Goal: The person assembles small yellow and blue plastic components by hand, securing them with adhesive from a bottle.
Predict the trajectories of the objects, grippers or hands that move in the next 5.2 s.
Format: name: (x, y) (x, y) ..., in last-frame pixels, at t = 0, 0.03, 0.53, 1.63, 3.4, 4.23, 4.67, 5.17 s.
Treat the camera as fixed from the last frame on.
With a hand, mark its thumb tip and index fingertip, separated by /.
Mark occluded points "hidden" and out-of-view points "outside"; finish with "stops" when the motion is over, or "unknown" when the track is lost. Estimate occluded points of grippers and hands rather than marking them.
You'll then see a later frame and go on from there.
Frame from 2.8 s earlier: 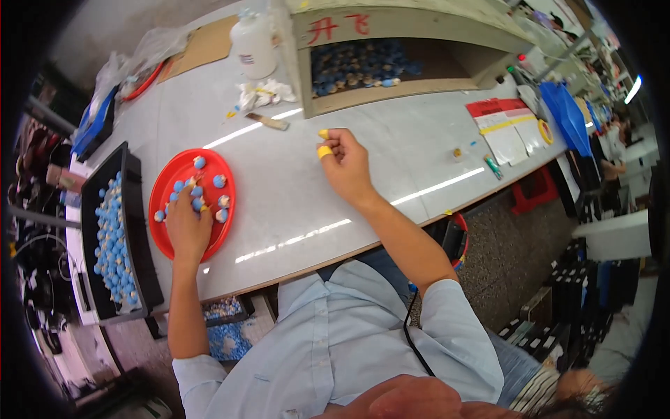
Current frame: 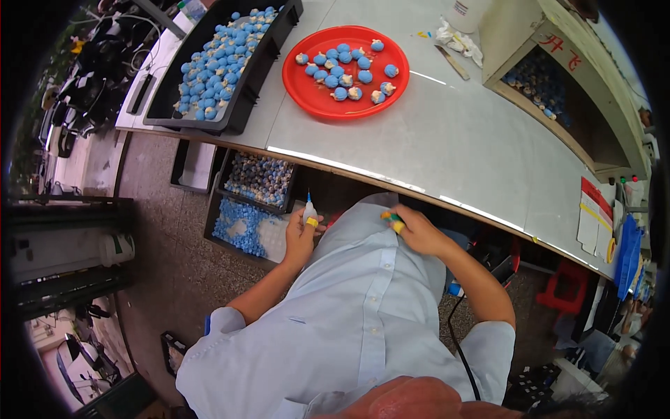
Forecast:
green lighter: (390, 218) (386, 211) (333, 197) (333, 196) (333, 195) (334, 196) (334, 195) hidden
right hand: (393, 231)/(388, 224) (385, 221)/(381, 216) (330, 187)/(331, 204) (336, 189)/(334, 197) (339, 190)/(335, 195) (336, 189)/(333, 191) (337, 189)/(334, 193) (349, 177)/(344, 187)

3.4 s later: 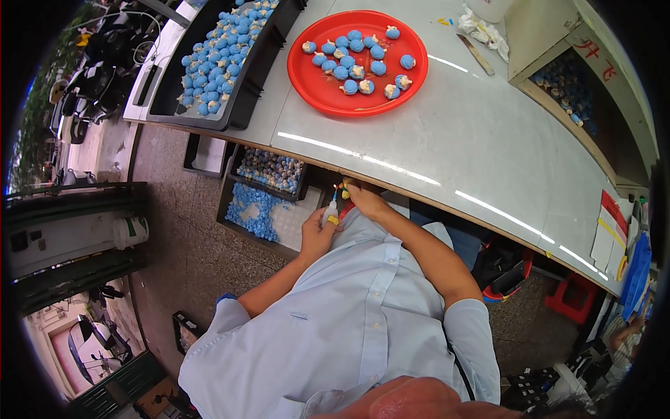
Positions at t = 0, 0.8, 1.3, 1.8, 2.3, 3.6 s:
right hand: (350, 183)/(347, 186) (347, 182)/(345, 183) (349, 182)/(346, 185) (362, 169)/(356, 179) (360, 170)/(358, 182) (351, 180)/(351, 171)

